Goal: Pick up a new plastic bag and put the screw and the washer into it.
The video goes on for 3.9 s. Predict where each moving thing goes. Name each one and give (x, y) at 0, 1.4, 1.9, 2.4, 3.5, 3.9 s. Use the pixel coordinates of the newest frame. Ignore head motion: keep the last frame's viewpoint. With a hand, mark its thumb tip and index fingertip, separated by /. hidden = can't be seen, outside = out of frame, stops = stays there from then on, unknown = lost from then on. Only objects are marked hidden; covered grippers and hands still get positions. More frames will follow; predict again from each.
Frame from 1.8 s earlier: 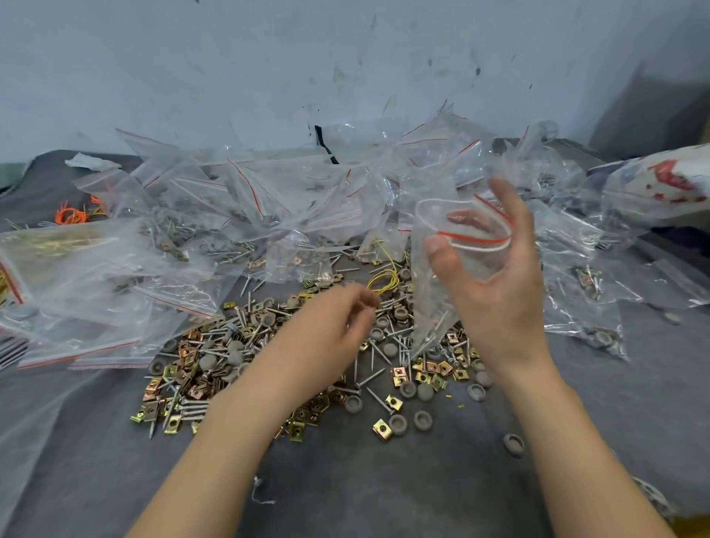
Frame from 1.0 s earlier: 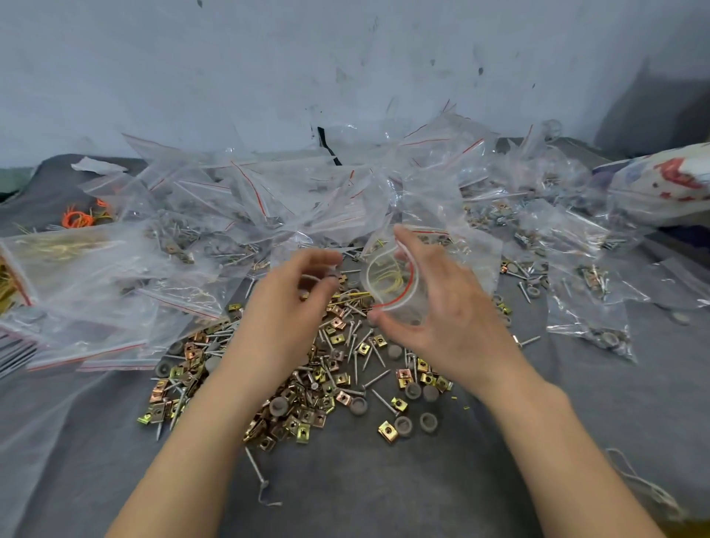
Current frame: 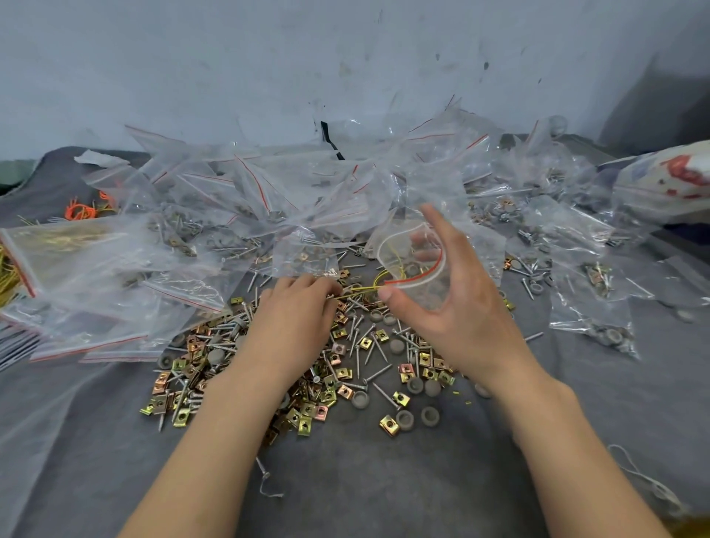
clear zip bag with red strip: (415, 264) (413, 263) (414, 263) (432, 255) (420, 261) (420, 258)
left hand: (336, 295)/(339, 283) (366, 207)/(368, 202) (366, 207)/(370, 193) (394, 316)/(397, 314) (396, 233)/(404, 216) (393, 228)/(401, 203)
right hand: (384, 293)/(425, 205) (382, 293)/(425, 205) (384, 290)/(424, 207) (401, 276)/(447, 199) (388, 285)/(428, 207) (391, 283)/(429, 205)

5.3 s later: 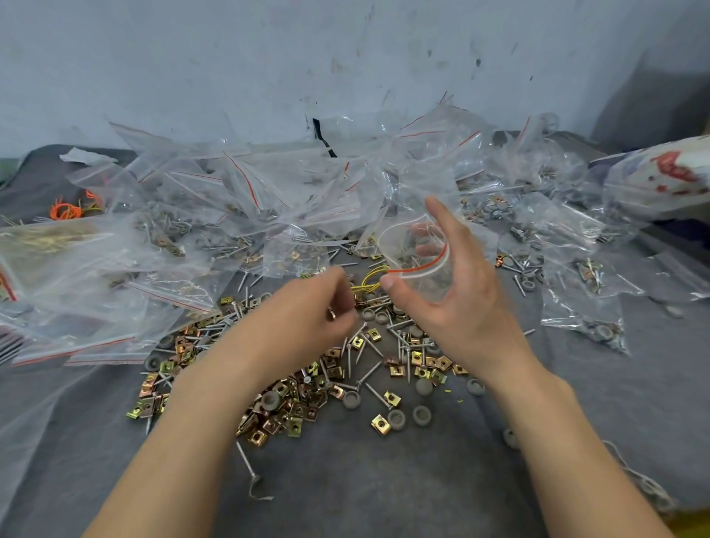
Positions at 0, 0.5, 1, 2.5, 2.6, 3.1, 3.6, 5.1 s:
clear zip bag with red strip: (416, 255) (403, 265) (404, 262) (423, 252) (421, 252) (412, 260) (428, 248) (383, 273)
gray round washer: (424, 386) (424, 386) (424, 386) hidden (380, 319) (403, 239) hidden hidden
left hand: (362, 314)/(352, 309) (370, 240)/(383, 230) (367, 216)/(372, 197) (394, 346)/(407, 350) (376, 313)/(389, 314) (395, 215)/(399, 201) (365, 298)/(372, 296) (366, 235)/(369, 232)
right hand: (385, 279)/(427, 199) (371, 292)/(405, 212) (375, 287)/(411, 209) (393, 270)/(434, 195) (393, 272)/(434, 197) (376, 278)/(426, 195) (398, 265)/(451, 187) (355, 302)/(389, 211)

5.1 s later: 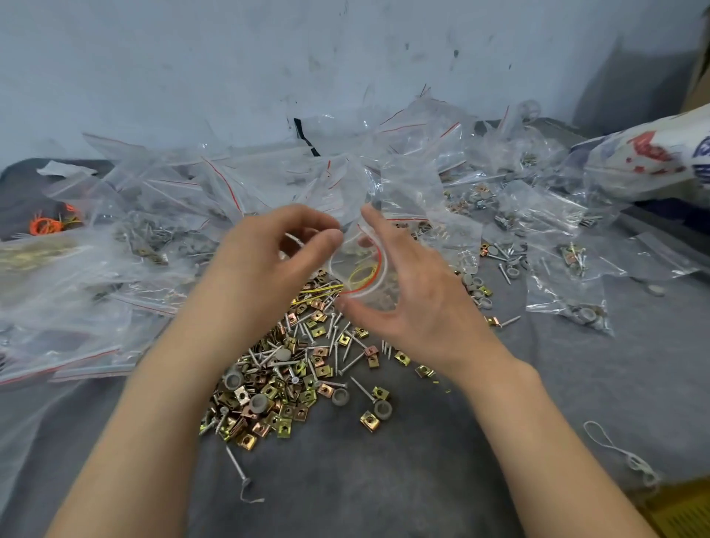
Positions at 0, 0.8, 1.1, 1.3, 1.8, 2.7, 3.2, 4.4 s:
clear zip bag with red strip: (363, 270) (399, 245) (399, 244) (397, 244) (390, 255) (408, 241) (404, 242) (379, 254)
left hand: (341, 233)/(345, 229) (296, 352)/(306, 352) (276, 348)/(288, 353) (290, 327)/(293, 333) (368, 228)/(382, 225) (344, 344)/(329, 348) (319, 287)/(317, 295) (327, 334)/(335, 328)
right hand: (336, 300)/(365, 207) (367, 267)/(413, 184) (369, 265)/(414, 182) (367, 267)/(412, 183) (354, 281)/(397, 191) (374, 261)/(419, 180) (373, 261)/(417, 180) (349, 282)/(387, 197)

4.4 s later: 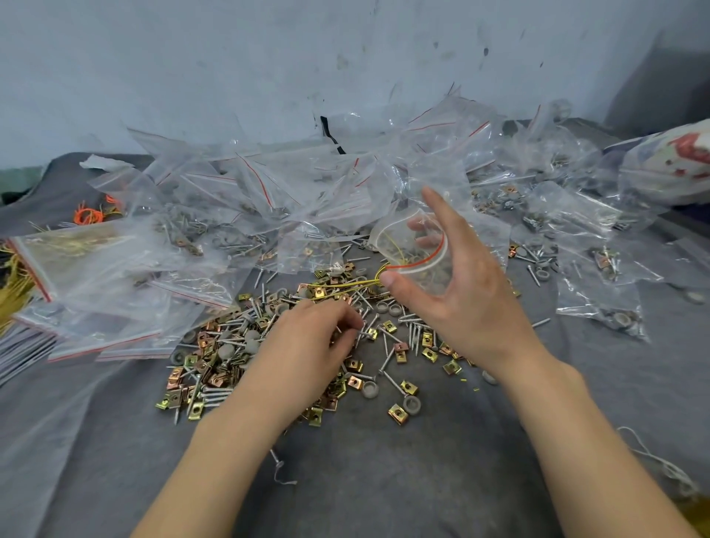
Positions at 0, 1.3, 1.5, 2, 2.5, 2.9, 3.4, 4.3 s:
clear zip bag with red strip: (414, 250) (417, 249) (417, 249) (416, 248) (417, 248) (419, 252) (424, 247) (432, 243)
left hand: (357, 328)/(365, 321) (320, 306)/(324, 304) (319, 307)/(330, 302) (346, 309)/(349, 301) (353, 314)/(352, 310) (391, 211)/(401, 199) (358, 290)/(365, 284) (372, 290)/(369, 294)
right hand: (384, 277)/(423, 194) (388, 271)/(427, 191) (389, 271)/(428, 191) (389, 269)/(429, 189) (391, 269)/(428, 191) (387, 273)/(425, 191) (397, 267)/(435, 187) (405, 259)/(446, 182)

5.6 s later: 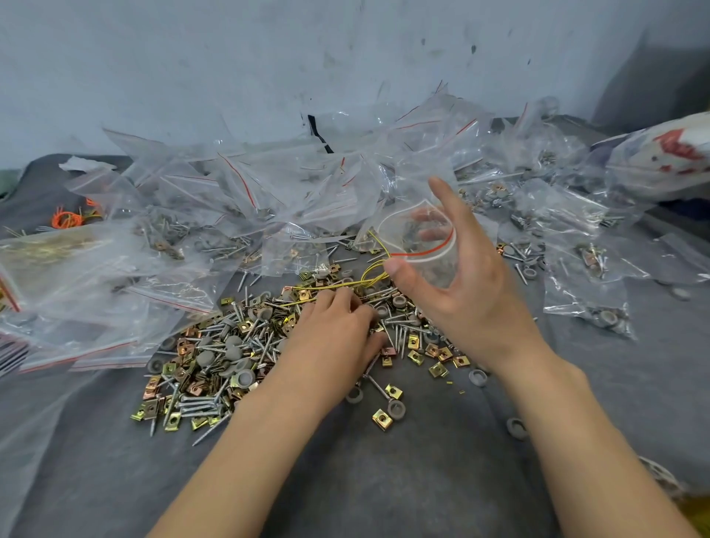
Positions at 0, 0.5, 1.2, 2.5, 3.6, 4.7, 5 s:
square brass clip nut: (394, 392) (394, 392) (394, 392) (394, 392) (394, 392) (392, 380) (348, 257)
left hand: (390, 328)/(381, 302) (356, 259)/(353, 254) (362, 243)/(367, 234) (383, 347)/(393, 336) (387, 195)/(389, 167) (396, 376)/(400, 370) (349, 257)/(359, 253)

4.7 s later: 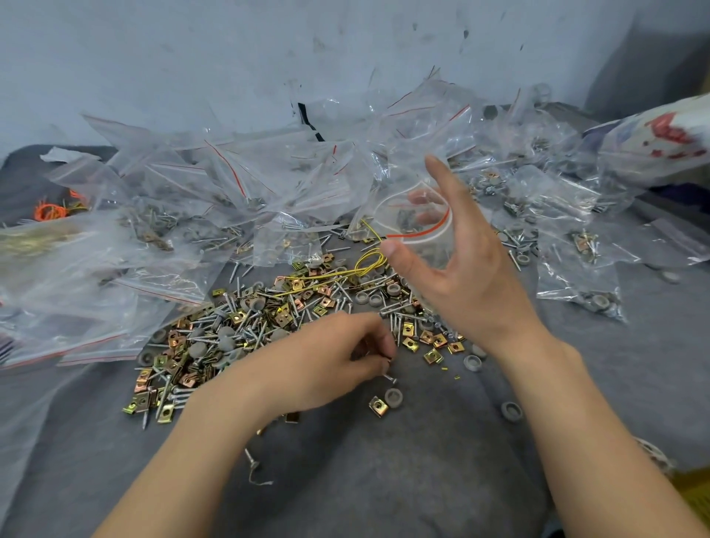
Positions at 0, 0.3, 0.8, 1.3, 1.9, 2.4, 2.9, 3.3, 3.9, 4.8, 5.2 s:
clear zip bag with red strip: (416, 225) (414, 227) (414, 230) (414, 227) (408, 229) (403, 234) (410, 231) (402, 236) (402, 234) (423, 212) (375, 239)
square brass clip nut: (387, 367) (341, 243) hidden hidden hidden hidden hidden hidden hidden hidden hidden
square brass clip nut: (378, 406) (378, 406) (378, 406) (378, 406) (368, 356) (372, 205) (375, 206) (378, 197) hidden hidden hidden
left hand: (391, 362)/(395, 357) (342, 244)/(352, 239) (388, 184)/(395, 151) (376, 316)/(370, 313) (377, 360)/(366, 351) (366, 204)/(383, 188) (367, 205)/(382, 199) (371, 193)/(375, 208) (354, 196)/(363, 197) (404, 218)/(404, 217) (333, 189)/(342, 204)
right hand: (387, 241)/(431, 160) (384, 245)/(428, 162) (383, 248)/(424, 167) (385, 247)/(429, 163) (377, 247)/(420, 163) (371, 253)/(413, 166) (380, 252)/(424, 164) (372, 258)/(410, 171) (373, 255)/(414, 170) (392, 181)/(468, 101) (452, 165)/(452, 140)

